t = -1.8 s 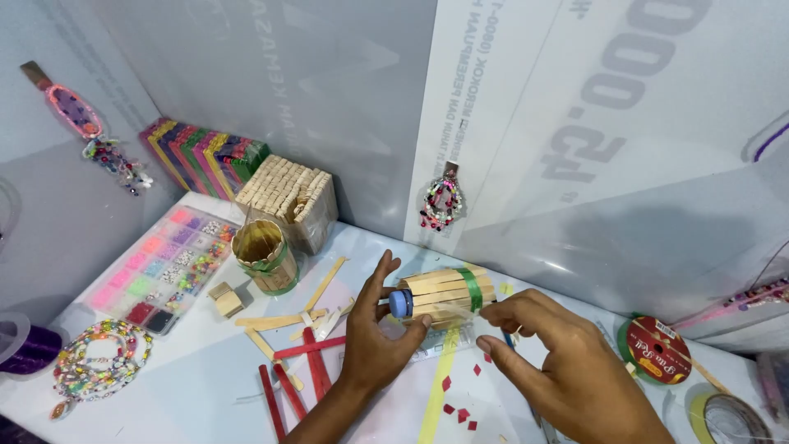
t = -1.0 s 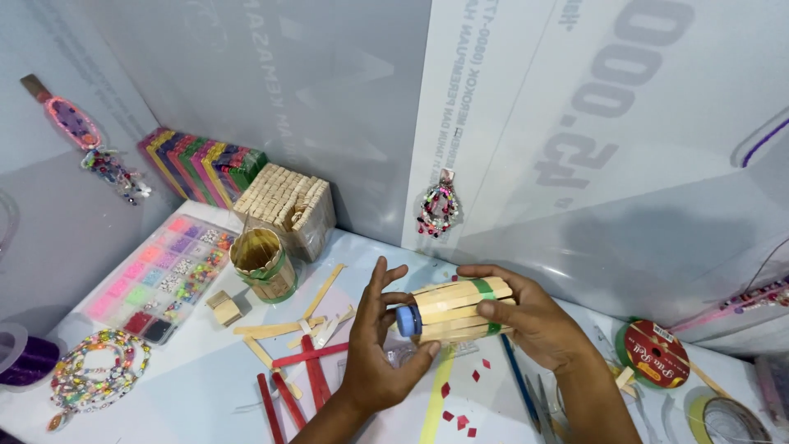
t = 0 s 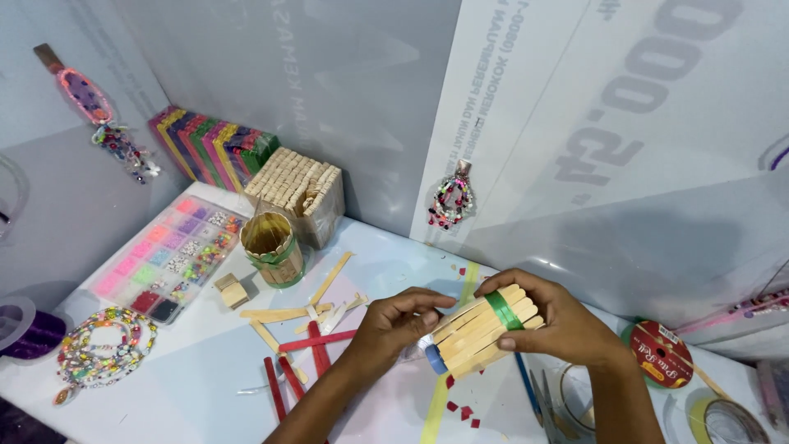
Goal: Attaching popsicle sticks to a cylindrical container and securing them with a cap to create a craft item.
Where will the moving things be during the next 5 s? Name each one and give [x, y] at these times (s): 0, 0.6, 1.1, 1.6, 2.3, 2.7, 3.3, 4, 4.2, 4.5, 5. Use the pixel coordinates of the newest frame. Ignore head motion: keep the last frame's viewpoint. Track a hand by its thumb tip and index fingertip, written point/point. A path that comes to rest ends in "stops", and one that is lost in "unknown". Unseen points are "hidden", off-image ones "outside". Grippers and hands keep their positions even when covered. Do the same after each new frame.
blue-capped bottle covered in popsicle sticks: [482, 331] [495, 342] [493, 317] [485, 292] [482, 288] [472, 295] [476, 287] [492, 270] [482, 276] [475, 284] [483, 273]
piece of clear adhesive tape: [432, 333] [456, 345] [451, 327] [450, 313] [438, 306] [429, 298] [442, 301] [457, 298] [446, 293] [437, 289] [443, 293]
left hand: [437, 315]/[452, 302] [452, 341]/[456, 339] [448, 327]/[452, 324] [446, 322]/[445, 318] [429, 307]/[433, 303] [415, 293]/[420, 293] [431, 307]/[434, 305] [440, 323]/[443, 317] [428, 307]/[434, 304] stops
right hand: [497, 342]/[482, 295] [508, 339]/[482, 297] [491, 312]/[493, 285] [491, 285]/[500, 266] [491, 274]/[497, 263] [470, 305]/[484, 274] [469, 293]/[487, 263] [490, 270]/[513, 250] [480, 275]/[499, 254] [469, 298]/[486, 264] [478, 284]/[503, 254]

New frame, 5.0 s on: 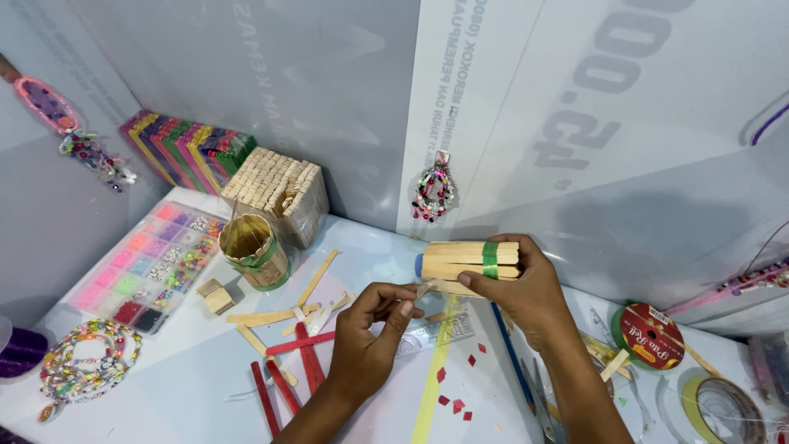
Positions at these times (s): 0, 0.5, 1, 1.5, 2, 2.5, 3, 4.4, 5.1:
blue-capped bottle covered in popsicle sticks: [467, 266] [515, 241] [514, 243] [514, 244] [518, 247] [515, 247] [510, 248] [415, 312] [415, 303]
piece of clear adhesive tape: [425, 290] [402, 317] [386, 305] [377, 311] [370, 336] [364, 329] [364, 299] [372, 227] [435, 253]
pinkish-red popsicle stick: [307, 342] [307, 342] [307, 342] [307, 342] [307, 342] [307, 342] hidden [377, 270] [448, 294]
left hand: [409, 304]/[414, 300] [391, 304]/[398, 304] [380, 287]/[386, 276] [386, 288]/[388, 277] [364, 286]/[384, 271] [354, 337]/[373, 312] [361, 288]/[377, 281] [382, 237]/[376, 211] [441, 259]/[441, 245]
right hand: [463, 278]/[487, 246] [523, 240]/[528, 225] [532, 243]/[523, 224] [535, 244]/[526, 224] [539, 247]/[527, 223] [536, 246]/[525, 223] [531, 246]/[521, 226] [427, 329]/[437, 283] [438, 286]/[429, 306]

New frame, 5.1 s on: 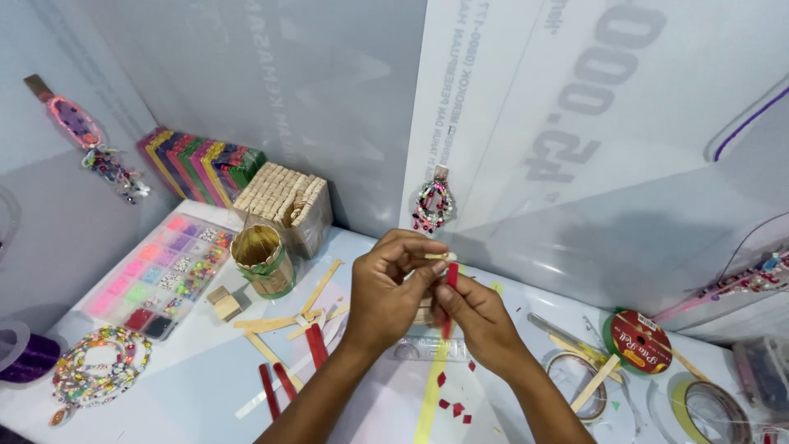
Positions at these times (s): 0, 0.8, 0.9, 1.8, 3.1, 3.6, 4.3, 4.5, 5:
blue-capped bottle covered in popsicle sticks: [427, 308] [427, 308] [427, 308] [427, 308] [432, 290] [484, 326] [460, 333] [456, 339] [450, 353]
piece of clear adhesive tape: [439, 257] [391, 278] [388, 280] hidden hidden hidden hidden hidden hidden
pinkish-red popsicle stick: [450, 296] [527, 399] [492, 402] [338, 388] stops
left hand: [444, 262]/[444, 249] [387, 279]/[391, 265] [386, 278]/[388, 265] [502, 426]/[501, 383] [412, 324]/[414, 270] [431, 329]/[465, 295] [471, 321]/[424, 246] [484, 350]/[447, 261] [485, 370]/[471, 329]
right hand: [441, 289]/[432, 308] [531, 403]/[523, 407] [495, 409]/[488, 413] [506, 404]/[495, 388] outside/[650, 442] [504, 364]/[518, 266] [441, 377]/[472, 308] [451, 379]/[470, 307] [492, 358]/[479, 340]

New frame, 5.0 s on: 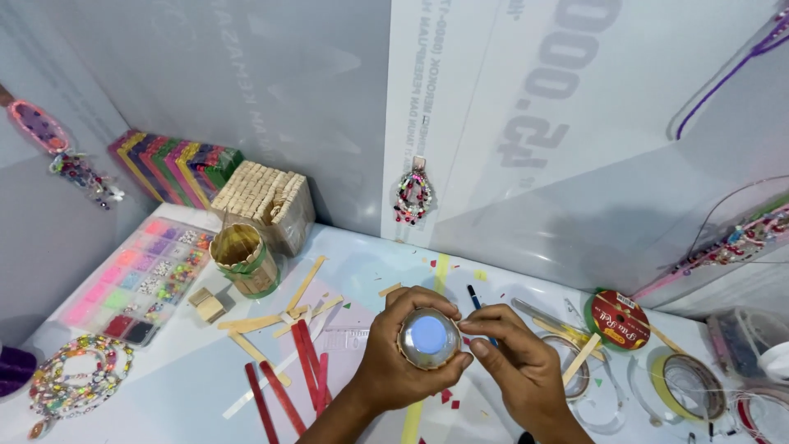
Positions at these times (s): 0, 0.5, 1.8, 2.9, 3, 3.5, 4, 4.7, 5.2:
blue-capped bottle covered in popsicle sticks: [428, 339] [435, 348] [441, 336] [440, 377] [440, 379] [446, 371] [444, 382] [441, 374] [436, 382]
left hand: [467, 356]/[452, 316] [469, 356]/[460, 330] [478, 380]/[455, 277] [450, 332]/[467, 284] [450, 332]/[467, 285] [465, 388]/[464, 286] [457, 398]/[480, 302] [448, 382]/[467, 287] [426, 381]/[463, 282]
right hand: [474, 345]/[461, 328] [468, 349]/[465, 337] [477, 358]/[475, 303] [470, 350]/[467, 349] [471, 350]/[469, 352] [491, 329]/[474, 331] [474, 355]/[468, 362] [484, 348]/[462, 327] [460, 370]/[455, 313]

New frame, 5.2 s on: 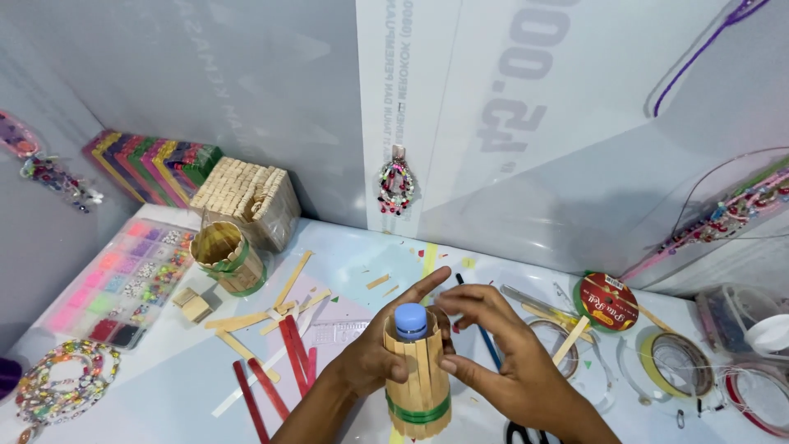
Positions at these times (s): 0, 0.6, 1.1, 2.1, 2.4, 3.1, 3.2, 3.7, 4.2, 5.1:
blue-capped bottle covered in popsicle sticks: [417, 371] [420, 324] [418, 327] [388, 331] [384, 335] [384, 336] [383, 335] [385, 336] [387, 338] [379, 330]
left hand: [405, 370]/[446, 270] [422, 348]/[409, 243] [434, 324]/[403, 250] [413, 367]/[399, 262] [412, 371]/[395, 266] [410, 370]/[398, 266] [409, 370]/[398, 266] [410, 373]/[399, 268] [410, 371]/[406, 274] [403, 357]/[377, 253]
right hand: [442, 358]/[436, 301] [407, 367]/[422, 314] [400, 364]/[434, 287] [411, 368]/[400, 339] [411, 376]/[397, 351] [408, 383]/[398, 357] [407, 388]/[396, 357] [409, 379]/[408, 341] [389, 404]/[413, 325] [374, 394]/[401, 288]

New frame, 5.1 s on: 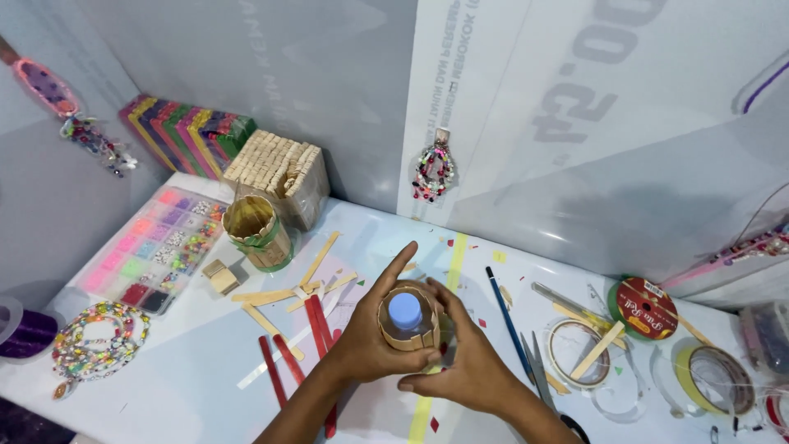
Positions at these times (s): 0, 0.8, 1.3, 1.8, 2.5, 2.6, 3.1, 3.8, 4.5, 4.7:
blue-capped bottle covered in popsicle sticks: [409, 321] [417, 339] [421, 330] [418, 320] [398, 323] [402, 325] [405, 331] stops
left hand: [436, 351]/[413, 241] [455, 374]/[432, 255] [459, 373]/[421, 247] [455, 362]/[418, 246] [429, 366]/[416, 250] [432, 369]/[423, 253] [433, 375]/[432, 262] [436, 372]/[435, 265] [435, 374]/[440, 311] [437, 375]/[441, 305]
right hand: [400, 385]/[432, 278] [396, 361]/[395, 317] [397, 348]/[405, 307] [393, 346]/[417, 294] [441, 339]/[426, 317] [440, 338]/[423, 325] [438, 347]/[424, 339] [436, 347]/[425, 338] [443, 337]/[431, 329] [442, 338]/[431, 328]

